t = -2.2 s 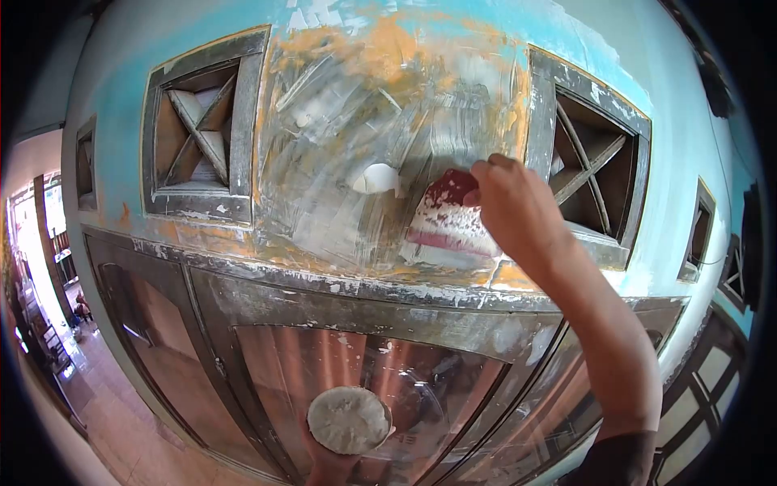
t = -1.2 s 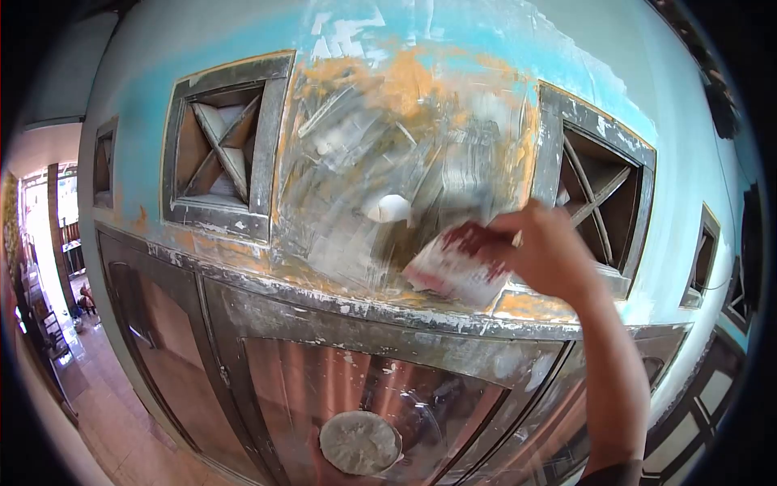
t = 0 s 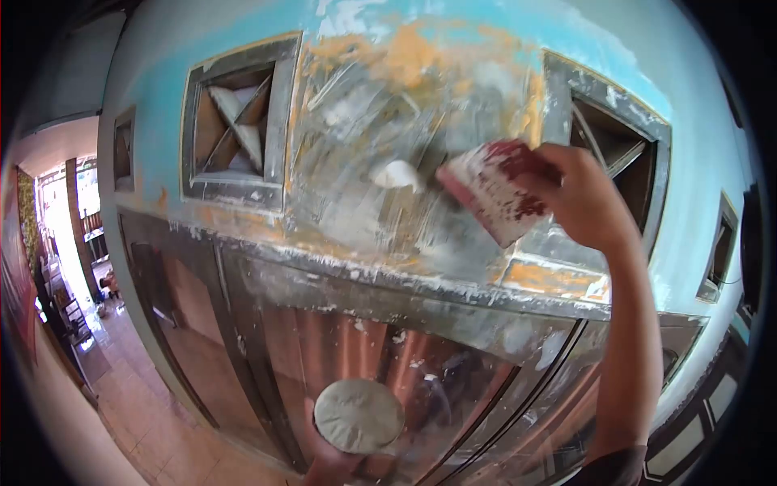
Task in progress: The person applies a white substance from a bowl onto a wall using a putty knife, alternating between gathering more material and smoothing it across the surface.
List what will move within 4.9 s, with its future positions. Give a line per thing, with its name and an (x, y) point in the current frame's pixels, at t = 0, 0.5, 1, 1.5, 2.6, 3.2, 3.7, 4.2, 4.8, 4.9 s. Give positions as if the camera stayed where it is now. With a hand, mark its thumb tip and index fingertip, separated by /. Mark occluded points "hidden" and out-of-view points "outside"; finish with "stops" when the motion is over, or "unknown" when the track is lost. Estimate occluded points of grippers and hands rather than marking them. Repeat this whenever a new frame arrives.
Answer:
red putty scraper: (500, 188) (419, 387) (386, 372) (357, 375) (365, 272) (424, 49) (389, 44) (404, 62) (398, 57) (404, 64)
round bowl of white putty: (358, 416) (363, 413) (345, 401) (345, 405) (318, 363) (322, 371) (327, 358) (334, 366) (327, 372) (330, 373)
left hand: (304, 402)/(351, 386) (310, 396)/(356, 381) (282, 382)/(336, 368) (299, 371)/(347, 365) (270, 339)/(320, 330) (276, 346)/(328, 344) (282, 337)/(333, 325) (289, 346)/(337, 338) (288, 350)/(337, 347) (289, 349)/(338, 347)
right hand: (525, 178)/(531, 184) (431, 362)/(422, 354) (393, 354)/(389, 344) (361, 352)/(355, 349) (375, 227)/(373, 230) (424, 9)/(443, 10) (408, 47)/(404, 35) (417, 89)/(401, 62) (414, 87)/(400, 57) (403, 96)/(391, 72)

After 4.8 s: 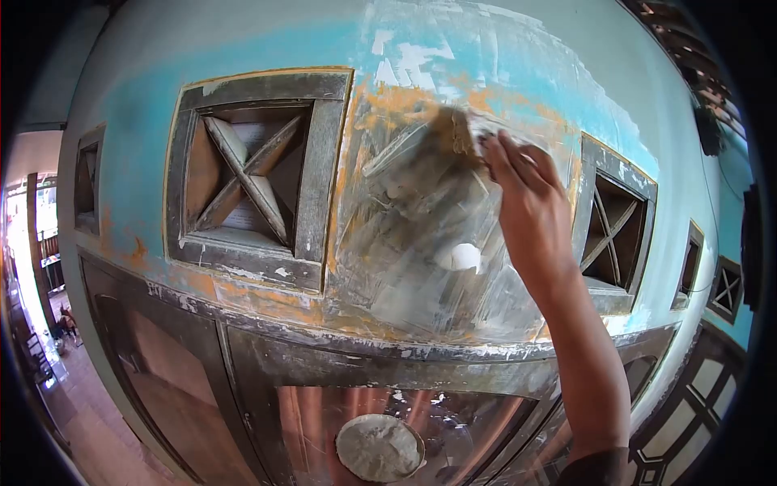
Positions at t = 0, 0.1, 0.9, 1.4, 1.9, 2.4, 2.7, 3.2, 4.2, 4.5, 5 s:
red putty scraper: (495, 141) (489, 145) (478, 183) (454, 226) (399, 311) (380, 336) (490, 207) (516, 196) (556, 252) (510, 324) (550, 143)
round bowl of white putty: (380, 447) (380, 446) (374, 456) (378, 457) (380, 461) (383, 461) (383, 460) (388, 463) (408, 462) stops
left hand: (330, 432)/(385, 422) (329, 431)/(381, 419) (319, 429)/(376, 420) (320, 429)/(378, 420) (322, 430)/(380, 422) (329, 441)/(386, 432) (335, 442)/(387, 433) (337, 447)/(389, 438) (371, 463)/(404, 439) (353, 449)/(397, 435) (354, 448)/(398, 435)
right hand: (506, 177)/(499, 143) (483, 179)/(473, 150) (496, 224)/(473, 188) (466, 274)/(444, 232) (400, 356)/(384, 323) (390, 366)/(375, 333) (486, 251)/(472, 209) (515, 238)/(502, 198) (558, 299)/(553, 259) (507, 364)/(497, 337) (558, 174)/(539, 141)

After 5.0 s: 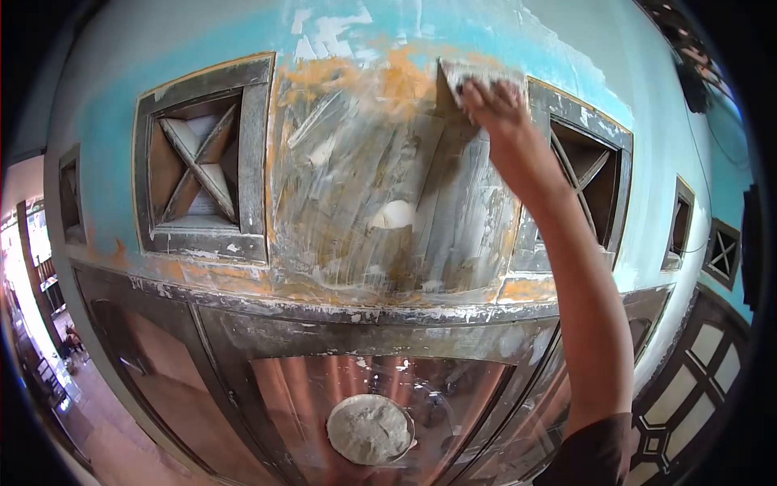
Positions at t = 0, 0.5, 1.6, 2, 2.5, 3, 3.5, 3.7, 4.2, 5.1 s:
red putty scraper: (483, 89) (486, 72) (469, 300) (446, 326) (490, 384) (504, 406) (509, 410) (514, 410) (501, 412) (532, 393)
round bowl of white putty: (370, 429) (367, 429) (372, 427) (384, 430) (438, 446) (462, 452) (472, 449) (475, 448) (478, 448) (463, 442)
left hand: (320, 417)/(366, 403) (316, 418)/(365, 403) (323, 414)/(366, 401) (335, 417)/(380, 404) (390, 425)/(436, 418) (413, 432)/(462, 426) (426, 429)/(474, 421) (431, 428)/(480, 419) (432, 428)/(479, 419) (417, 431)/(462, 417)
right hand: (498, 120)/(469, 88) (515, 107)/(485, 65) (475, 352)/(460, 310) (451, 370)/(437, 338) (501, 397)/(501, 389) (509, 409)/(507, 404) (517, 411)/(514, 406) (522, 412)/(519, 406) (523, 415)/(510, 407) (546, 386)/(543, 382)

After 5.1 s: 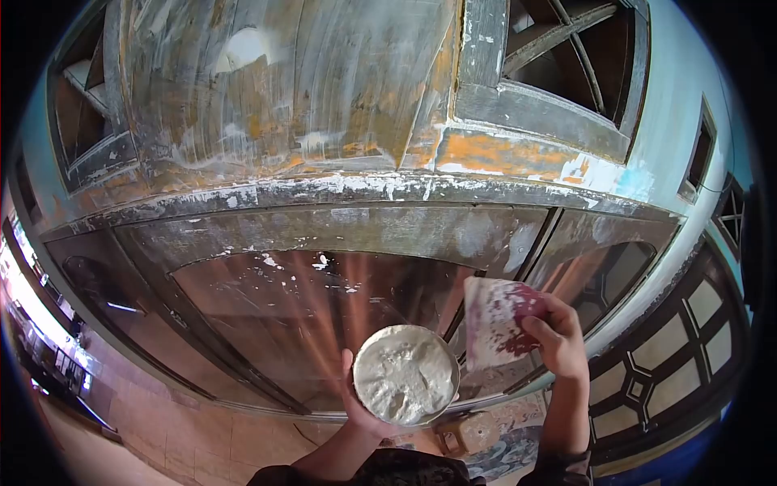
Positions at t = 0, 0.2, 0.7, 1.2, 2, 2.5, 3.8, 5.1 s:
red putty scraper: (501, 321) (471, 328) (460, 325) (430, 341) (459, 321) (452, 324) (254, 226) hidden
round bowl of white putty: (406, 374) (405, 373) (402, 373) (402, 375) (399, 372) (396, 370) (274, 356) (233, 345)
right hand: (523, 314)/(519, 307) (490, 330)/(489, 323) (474, 333)/(480, 330) (449, 346)/(452, 337) (485, 325)/(485, 315) (479, 324)/(463, 307) (286, 206)/(281, 184) unknown

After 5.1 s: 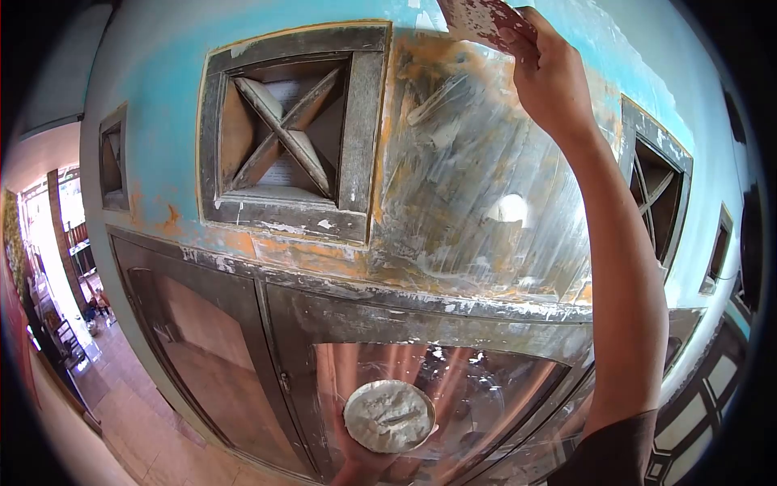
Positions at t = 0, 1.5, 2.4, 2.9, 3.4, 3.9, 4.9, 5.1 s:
red putty scraper: (486, 22) (503, 36) (524, 34) (523, 31) (529, 26) (527, 22) (483, 80) (466, 125)
round bowl of white putty: (388, 416) (395, 410) (400, 416) (402, 416) (405, 417) (412, 412) stops
right hand: (520, 32)/(514, 30) (536, 39)/(537, 35) (550, 47)/(549, 42) (547, 46)/(549, 44) (554, 43)/(559, 45) (551, 41)/(552, 41) (481, 107)/(476, 66) (457, 162)/(451, 120)

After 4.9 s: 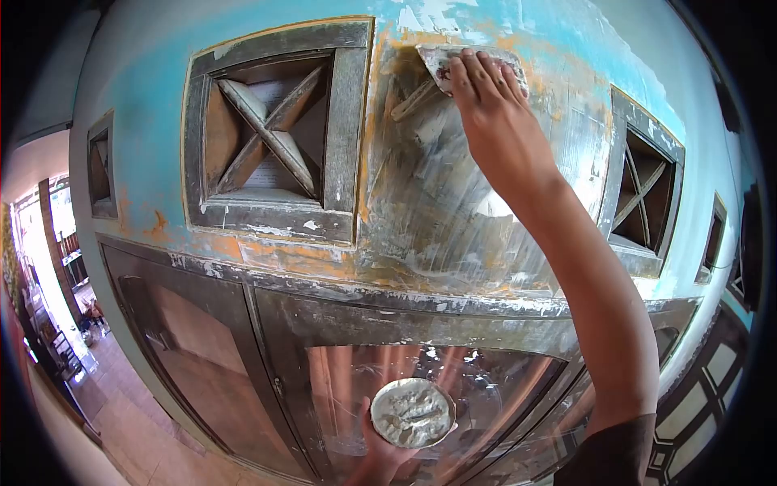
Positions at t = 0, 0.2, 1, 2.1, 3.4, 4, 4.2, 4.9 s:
red putty scraper: (469, 73) (452, 119) (456, 134) (469, 155) (531, 131) (553, 130) (504, 248) (518, 252)
round bowl of white putty: (413, 413) (410, 415) (407, 421) (404, 428) (408, 430) (409, 430) (405, 432) (403, 429)
left hand: (366, 398)/(418, 387) (362, 400)/(412, 389) (356, 411)/(404, 396) (355, 420)/(399, 404) (358, 422)/(399, 406) (358, 422)/(399, 406) (358, 428)/(394, 407) (358, 419)/(394, 403)
right hand: (467, 100)/(460, 59) (444, 157)/(436, 114) (445, 179)/(435, 132) (470, 207)/(460, 152) (543, 175)/(532, 124) (559, 172)/(553, 123) (505, 285)/(495, 246) (513, 294)/(504, 255)

